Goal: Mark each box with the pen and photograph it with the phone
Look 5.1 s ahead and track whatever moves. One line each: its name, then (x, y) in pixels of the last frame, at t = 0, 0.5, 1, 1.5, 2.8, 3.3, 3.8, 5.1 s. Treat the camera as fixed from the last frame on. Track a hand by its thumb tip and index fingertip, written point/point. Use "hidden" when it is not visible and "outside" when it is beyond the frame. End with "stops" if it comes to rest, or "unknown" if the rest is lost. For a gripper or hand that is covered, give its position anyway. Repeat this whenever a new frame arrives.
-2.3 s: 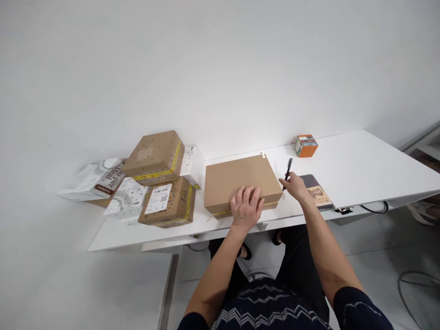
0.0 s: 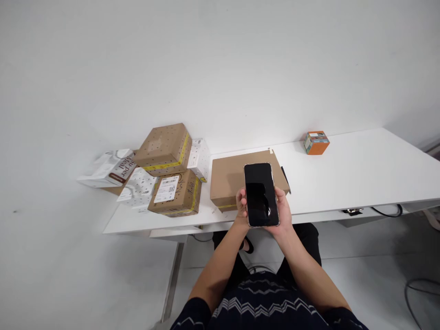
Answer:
black pen: (285, 176) (285, 176) (285, 176) (285, 176) (277, 187) (271, 186) (275, 190) (290, 181)
smartphone: (261, 194) (261, 194) (272, 196) (321, 190) stops
large plain cardboard box: (244, 179) (244, 179) (244, 179) (245, 178) (291, 141) (296, 142) stops
medium dotted cardboard box with yellow tape: (163, 149) (163, 149) (163, 149) (163, 149) (163, 149) (163, 149) (170, 146) (248, 186)
right hand: (272, 185)/(251, 186) (271, 186)/(248, 186) (283, 187)/(262, 185) (316, 192)/(324, 183) (277, 194)/(279, 195) (272, 192)/(275, 193) (272, 192)/(277, 194) (285, 178)/(281, 185)

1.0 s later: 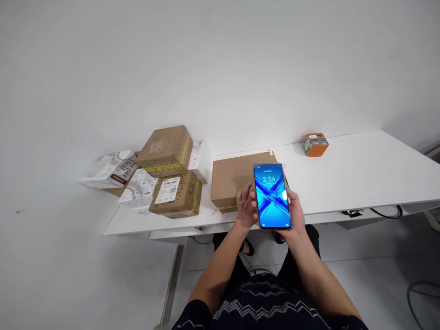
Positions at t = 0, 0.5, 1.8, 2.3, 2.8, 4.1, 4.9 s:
black pen: (285, 178) (285, 178) (277, 187) (271, 187) (275, 190) (289, 181) (286, 187)
smartphone: (272, 196) (321, 191) stops
large plain cardboard box: (245, 181) (246, 179) (291, 142) (295, 143) stops
medium dotted cardboard box with yellow tape: (165, 151) (165, 151) (165, 151) (165, 151) (172, 147) (248, 187) (251, 182)
left hand: (261, 198)/(261, 186) (244, 197)/(234, 183) (278, 154)/(279, 143) (189, 151)/(160, 138) (184, 154)/(163, 148) (230, 202)/(224, 190) (220, 191)/(224, 192)
right hand: (283, 188)/(262, 186) (316, 194)/(324, 185) (277, 195)/(279, 196) (272, 193)/(276, 194) (272, 193)/(277, 195) (285, 179)/(281, 186) (287, 185)/(278, 193)

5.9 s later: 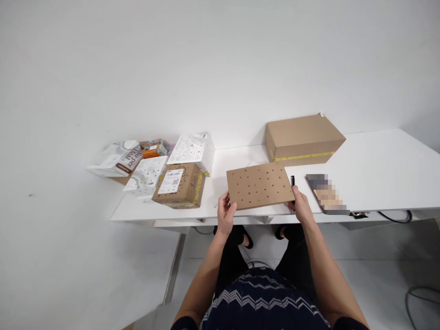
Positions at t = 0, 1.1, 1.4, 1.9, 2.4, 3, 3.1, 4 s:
black pen: (294, 187) (283, 166) (275, 167) (274, 166) (300, 180) (293, 188) stops
smartphone: (325, 193) (325, 193) (325, 193) (325, 193) (325, 193) (323, 191) (322, 191) (264, 194)
left hand: (234, 203)/(230, 193) (267, 196)/(265, 186) (266, 195)/(265, 185) (264, 194)/(264, 185) (264, 195)/(263, 185) (264, 195)/(263, 185) (264, 195)/(263, 185) (240, 191)/(256, 190)
right hand: (294, 186)/(289, 198) (269, 171)/(270, 173) (267, 172)/(267, 175) (266, 172)/(266, 175) (297, 185)/(299, 189) (312, 192)/(326, 186) (313, 193)/(330, 187) (274, 187)/(256, 187)

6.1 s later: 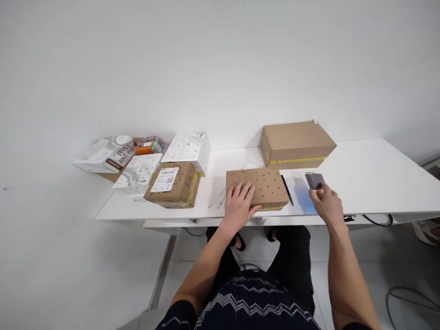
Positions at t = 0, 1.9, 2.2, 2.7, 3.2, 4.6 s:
smartphone: (318, 187) (316, 197) stops
medium dotted cardboard box with yellow tape: (257, 189) (302, 121) stops
small printed cardboard box with shipping label: (173, 185) (179, 185) (224, 188) (234, 186) (241, 184) (249, 185)
left hand: (260, 205)/(255, 187) (188, 195)/(167, 188) (232, 214)/(216, 196) (222, 196)/(216, 186) (247, 204)/(244, 191) (240, 207)/(230, 192)
right hand: (311, 190)/(321, 183) (249, 190)/(249, 184) (242, 198)/(242, 186) (250, 196)/(251, 186) (268, 197)/(264, 193) (274, 196)/(263, 198)

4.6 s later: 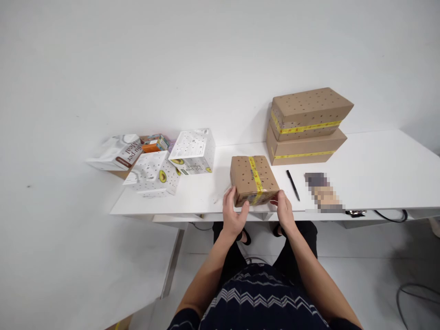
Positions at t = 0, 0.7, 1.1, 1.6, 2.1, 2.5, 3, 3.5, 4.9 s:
black pen: (293, 185) (292, 183) (304, 175) (293, 163) (281, 159) (279, 162) (275, 163) (275, 163) (282, 184)
left hand: (245, 202)/(236, 187) (267, 199)/(273, 186) (265, 197)/(269, 188) (266, 197)/(269, 188) (269, 197)/(267, 182) stops
right hand: (280, 191)/(269, 193) (290, 187)/(296, 188) (298, 179)/(299, 179) (280, 156)/(273, 160) (262, 166)/(262, 166) (263, 165)/(263, 170) (261, 167)/(261, 171) (261, 167)/(261, 172) (311, 195)/(328, 189)

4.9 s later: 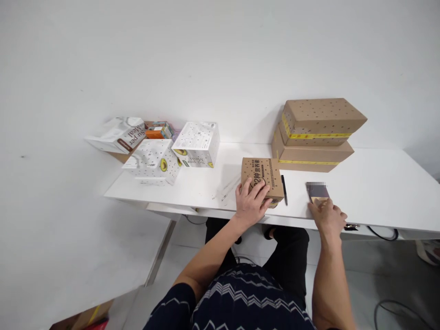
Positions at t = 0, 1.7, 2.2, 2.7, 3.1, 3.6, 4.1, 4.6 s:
smartphone: (320, 198) (262, 192) (261, 192) (287, 194) (317, 194) (320, 194) (321, 197) (321, 197)
small printed cardboard box with shipping label: (262, 181) (262, 181) (262, 181) (262, 181) (254, 178) (252, 153) (262, 143) (262, 143)
white patterned box: (197, 144) (197, 144) (197, 144) (197, 144) (197, 144) (197, 144) (197, 144) (208, 150)
right hand: (311, 203)/(328, 200) (274, 184)/(251, 181) (273, 184)/(252, 181) (304, 187)/(275, 181) (312, 196)/(323, 191) (306, 193)/(312, 188) (277, 195)/(284, 188) (285, 195)/(288, 190)

